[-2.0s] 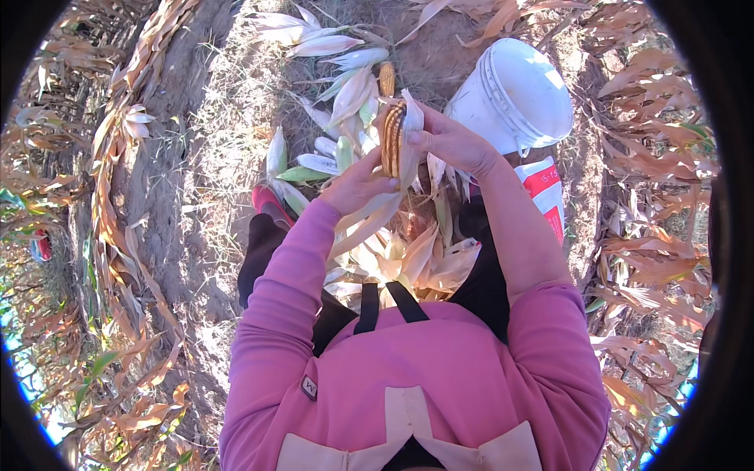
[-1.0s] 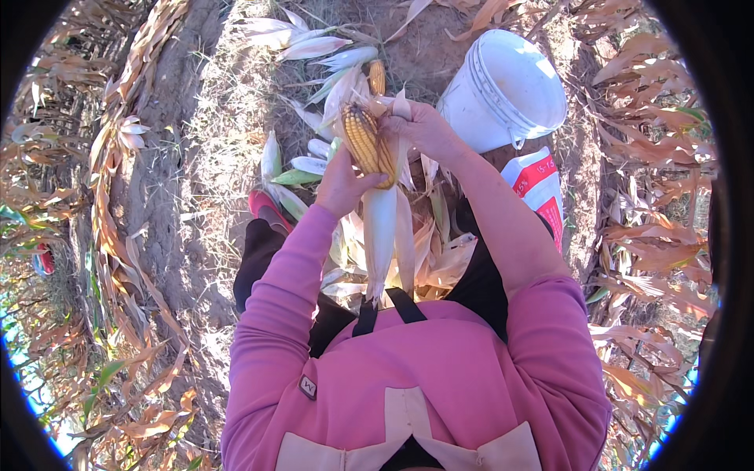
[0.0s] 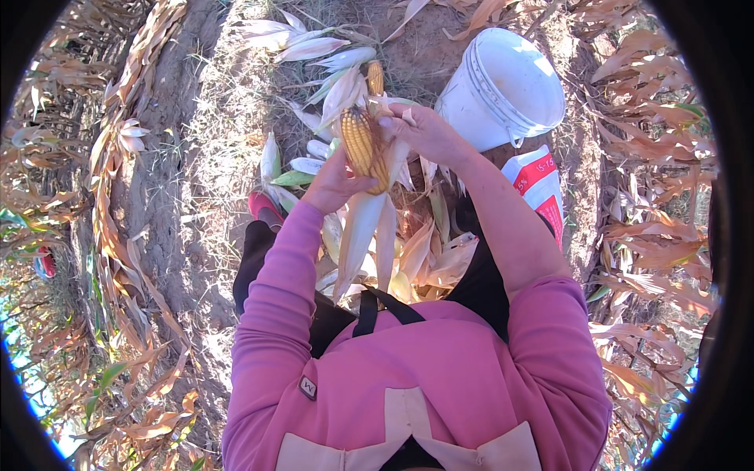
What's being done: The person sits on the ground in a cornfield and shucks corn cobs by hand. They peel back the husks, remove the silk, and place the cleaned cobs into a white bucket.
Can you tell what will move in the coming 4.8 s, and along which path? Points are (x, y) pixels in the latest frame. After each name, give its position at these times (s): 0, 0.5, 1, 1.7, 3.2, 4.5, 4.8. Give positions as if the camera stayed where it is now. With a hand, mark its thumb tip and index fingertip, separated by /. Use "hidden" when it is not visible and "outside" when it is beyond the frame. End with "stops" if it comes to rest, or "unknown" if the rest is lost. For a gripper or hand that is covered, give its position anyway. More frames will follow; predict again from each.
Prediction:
large yellow corn cob: (363, 148) (364, 150) (361, 152) (346, 140) (361, 151) stops
pale dry corn husk bundle: (369, 226) (357, 226) (368, 226) (368, 212) (398, 89) (362, 198) (360, 200)
left hand: (375, 183)/(369, 139) (373, 186)/(369, 138) (377, 164)/(366, 137) (361, 151)/(348, 132) (348, 161)/(364, 124) (338, 132)/(355, 119) (339, 132)/(343, 131)
right hand: (378, 129)/(382, 126) (387, 137)/(385, 130) (372, 131)/(370, 116) (395, 161)/(397, 157) (381, 153)/(375, 120) (376, 181)/(367, 142) (372, 184)/(361, 144)

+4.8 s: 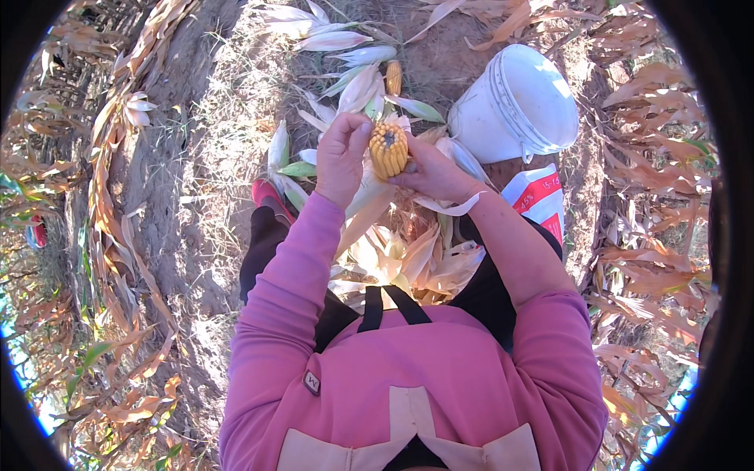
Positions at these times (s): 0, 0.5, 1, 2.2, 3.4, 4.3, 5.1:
large yellow corn cob: (389, 151) (430, 103) (379, 114) (351, 139) (243, 137) (293, 138) (538, 125)
pale dry corn husk bundle: (377, 198) (396, 168) (396, 178) (383, 210) (434, 172) (396, 157) (396, 157)
left hand: (367, 127)/(371, 127) (325, 140)/(321, 124) (380, 132)/(372, 110) (380, 146)/(371, 124) (213, 118)/(228, 115) (258, 116)/(279, 112) (323, 114)/(335, 113)
right hand: (390, 183)/(383, 142) (422, 138)/(421, 106) (396, 157)/(408, 116) (368, 202)/(364, 172) (435, 163)/(449, 144) (348, 182)/(343, 179) (554, 118)/(557, 117)

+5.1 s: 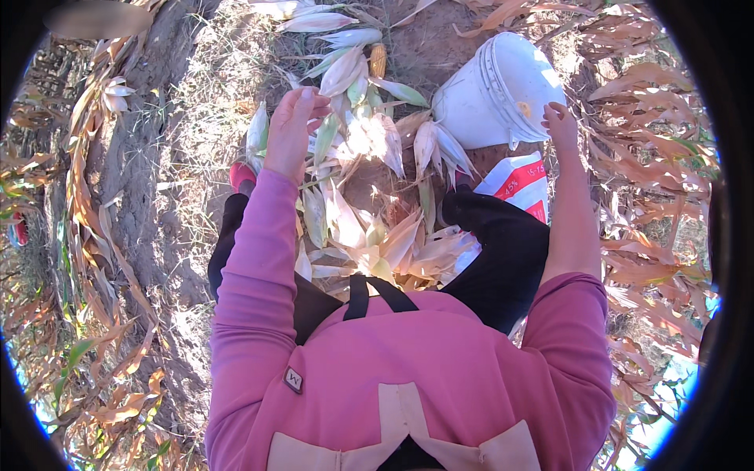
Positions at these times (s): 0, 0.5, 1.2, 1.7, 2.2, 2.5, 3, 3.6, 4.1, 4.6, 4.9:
slender corn ear with patchy kernels: (428, 201) (428, 201) (428, 201) (421, 182) (384, 182) (349, 135) (349, 120) (364, 128) (385, 142) (423, 106) (472, 99)
pale dry corn husk bundle: (379, 139) (379, 139) (339, 222) (319, 208) hidden hidden hidden hidden hidden hidden hidden
greenish corn husk bundle: hidden hidden hidden hidden hidden hidden hidden hidden hidden (398, 136) (415, 146)
left hand: (305, 91)/(317, 91) (277, 93)/(293, 90) (248, 127)/(271, 120) (272, 126)/(286, 120) (282, 114)/(296, 110) (305, 104)/(309, 102) (323, 105)/(331, 99) (351, 123)/(351, 116) (374, 144)/(376, 136) (386, 161)/(387, 159) (376, 183)/(378, 181)
right hand: (541, 105)/(544, 104) (428, 147)/(432, 136) (348, 254)/(345, 253) (418, 185)/(429, 183) (390, 197)/(397, 182) (371, 170)/(362, 147) (379, 169)/(380, 129) (365, 124)/(365, 116) (400, 90)/(394, 93) (440, 73)/(432, 74) (500, 68)/(491, 64)

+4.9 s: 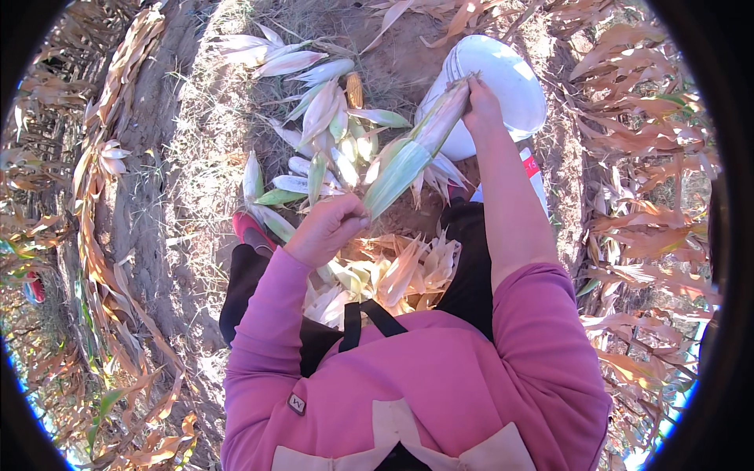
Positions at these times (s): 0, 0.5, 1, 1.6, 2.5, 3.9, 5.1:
slender corn ear with patchy kernels: (436, 126) (400, 124) (329, 147) (317, 155) (264, 170) (278, 158) (288, 177)
greenish corn husk bundle: (397, 177) (338, 192) (241, 254) (288, 208) (348, 155) (341, 178) (355, 211)
left hand: (361, 223)/(363, 220) (321, 229)/(316, 223) (357, 175)/(328, 146) (310, 155)/(307, 151) (256, 153)/(260, 151) (259, 152)/(256, 146) (275, 149)/(292, 140)
right hand: (470, 77)/(461, 75) (447, 69)/(438, 66) (373, 89)/(360, 93) (347, 109)/(339, 120) (405, 127)/(398, 129) (394, 102)/(404, 85) (355, 192)/(370, 170)

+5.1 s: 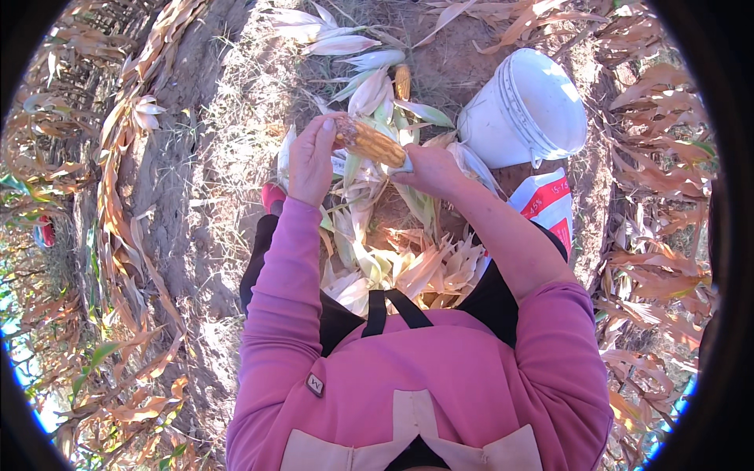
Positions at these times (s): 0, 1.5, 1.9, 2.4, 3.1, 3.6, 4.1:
slender corn ear with patchy kernels: (368, 141) (358, 127) (348, 132) (353, 134) (309, 136) (347, 145) (375, 149)
greenish corn husk bundle: (419, 191) (408, 199) (393, 204) (385, 215) (354, 271) stops
left hand: (328, 122)/(345, 117) (377, 131)/(366, 115) (363, 123)/(354, 116) (393, 148)/(381, 129) (277, 121)/(305, 112) (335, 125)/(363, 117) (360, 132)/(383, 130)
right hand: (396, 180)/(413, 161) (384, 174)/(406, 155) (373, 185)/(383, 156) (373, 184)/(375, 159) (384, 208)/(379, 182) (369, 159)/(361, 135) (372, 152)/(387, 141)

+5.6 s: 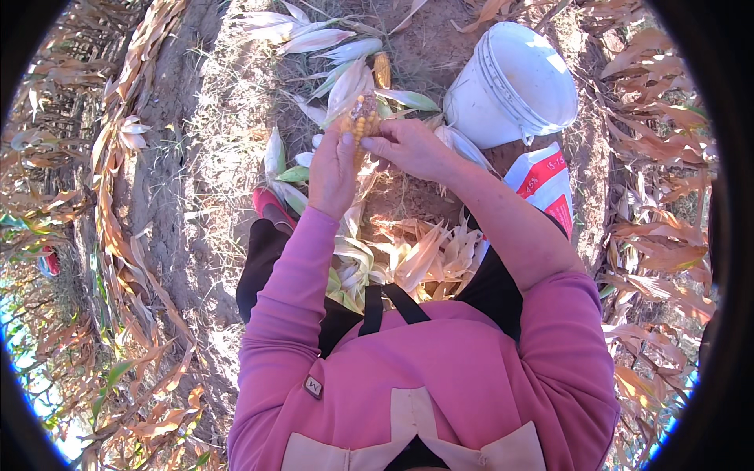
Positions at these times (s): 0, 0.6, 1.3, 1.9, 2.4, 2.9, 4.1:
slender corn ear with patchy kernels: (357, 132) (342, 145) (384, 143) (371, 139) (380, 143) (360, 125) (350, 143)
left hand: (347, 133)/(353, 116) (344, 132)/(347, 120) (376, 130)/(383, 126) (354, 124)/(376, 124) (369, 133)/(380, 123) (350, 123)/(350, 105) (332, 120)/(351, 115)
right hand: (365, 142)/(369, 149) (413, 195)/(410, 187) (390, 159)/(398, 148) (407, 131)/(406, 115) (398, 142)/(404, 149) (387, 179)/(383, 130) (374, 162)/(379, 118)

